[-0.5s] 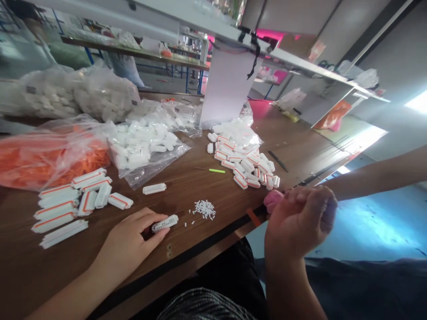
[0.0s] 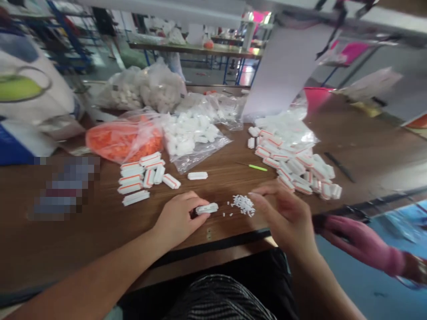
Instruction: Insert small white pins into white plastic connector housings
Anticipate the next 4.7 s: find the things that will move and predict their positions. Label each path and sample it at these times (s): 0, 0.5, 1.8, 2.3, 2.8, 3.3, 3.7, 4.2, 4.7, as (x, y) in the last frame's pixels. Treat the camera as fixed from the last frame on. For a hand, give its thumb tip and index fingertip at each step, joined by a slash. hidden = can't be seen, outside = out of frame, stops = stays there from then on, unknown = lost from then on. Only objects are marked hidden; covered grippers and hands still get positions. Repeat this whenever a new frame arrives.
right hand: (257, 193)/(256, 196) (213, 205)/(214, 211) (240, 197)/(233, 197) (251, 205)/(251, 211) (261, 201)/(259, 205) (260, 201)/(259, 205) (242, 201)/(242, 206) (214, 206)/(215, 213) (215, 206)/(213, 213)

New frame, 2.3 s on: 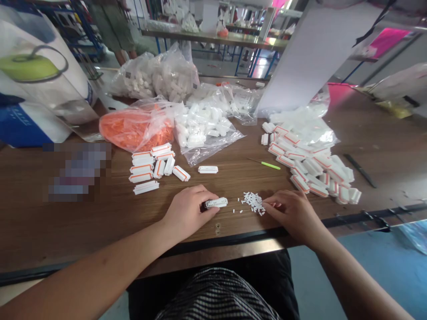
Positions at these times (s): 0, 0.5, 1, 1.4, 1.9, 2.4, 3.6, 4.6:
right hand: (262, 202)/(262, 208) (274, 200)/(271, 203) (273, 199)/(270, 203) (256, 198)/(254, 203) (225, 201)/(226, 208) (226, 201)/(224, 208) (271, 197)/(270, 204) (271, 199)/(267, 201)

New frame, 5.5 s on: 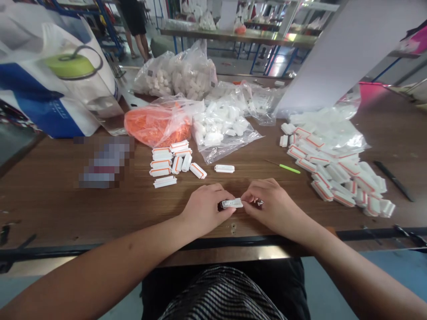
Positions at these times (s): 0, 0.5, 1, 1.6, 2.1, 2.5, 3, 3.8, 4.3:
right hand: (245, 199)/(246, 206) (246, 202)/(242, 206) (278, 198)/(275, 203) (282, 212)/(280, 219) (289, 213)/(289, 224) (285, 216)/(284, 221) (247, 201)/(247, 208) (242, 200)/(242, 209) (243, 205)/(241, 211)

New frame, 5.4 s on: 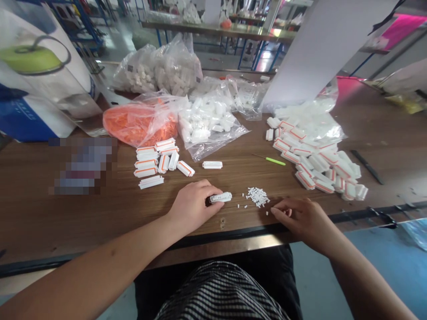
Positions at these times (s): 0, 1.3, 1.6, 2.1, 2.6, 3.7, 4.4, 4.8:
right hand: (271, 208)/(273, 219) (273, 213)/(265, 214) (269, 213)/(268, 218) (258, 207)/(258, 214) (231, 196)/(232, 202) (230, 199)/(227, 201) (236, 198)/(227, 198) (243, 167)/(242, 157)

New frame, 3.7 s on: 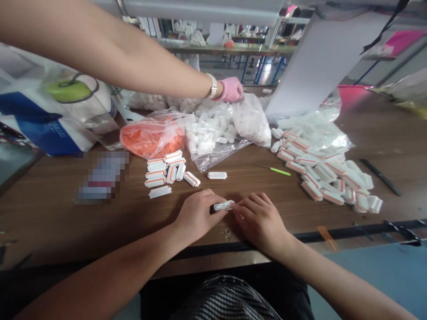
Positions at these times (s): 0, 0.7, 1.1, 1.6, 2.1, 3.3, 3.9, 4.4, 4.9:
clear bag of small white pins: (252, 119) (252, 119) (252, 119) (246, 113) hidden (267, 112) (267, 116) (264, 116) (267, 118)
right hand: (235, 209)/(232, 211) (241, 208)/(233, 208) (247, 177)/(246, 168) (249, 127)/(248, 129) unknown

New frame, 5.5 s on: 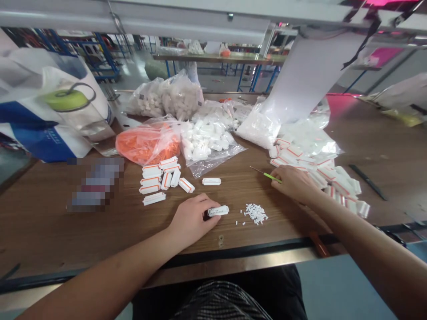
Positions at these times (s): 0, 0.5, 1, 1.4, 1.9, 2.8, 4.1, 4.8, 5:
green-handled pick tool: (268, 175) (282, 167) (246, 182) (242, 198) (243, 199) (237, 205) (241, 207) (240, 212) (239, 211)
right hand: (276, 180)/(271, 180) (271, 170)/(272, 170) (233, 177)/(234, 188) (223, 188)/(227, 209) (223, 188)/(228, 211) (219, 194)/(227, 215) (223, 195)/(227, 218) (223, 199)/(226, 222) (222, 199)/(226, 221)

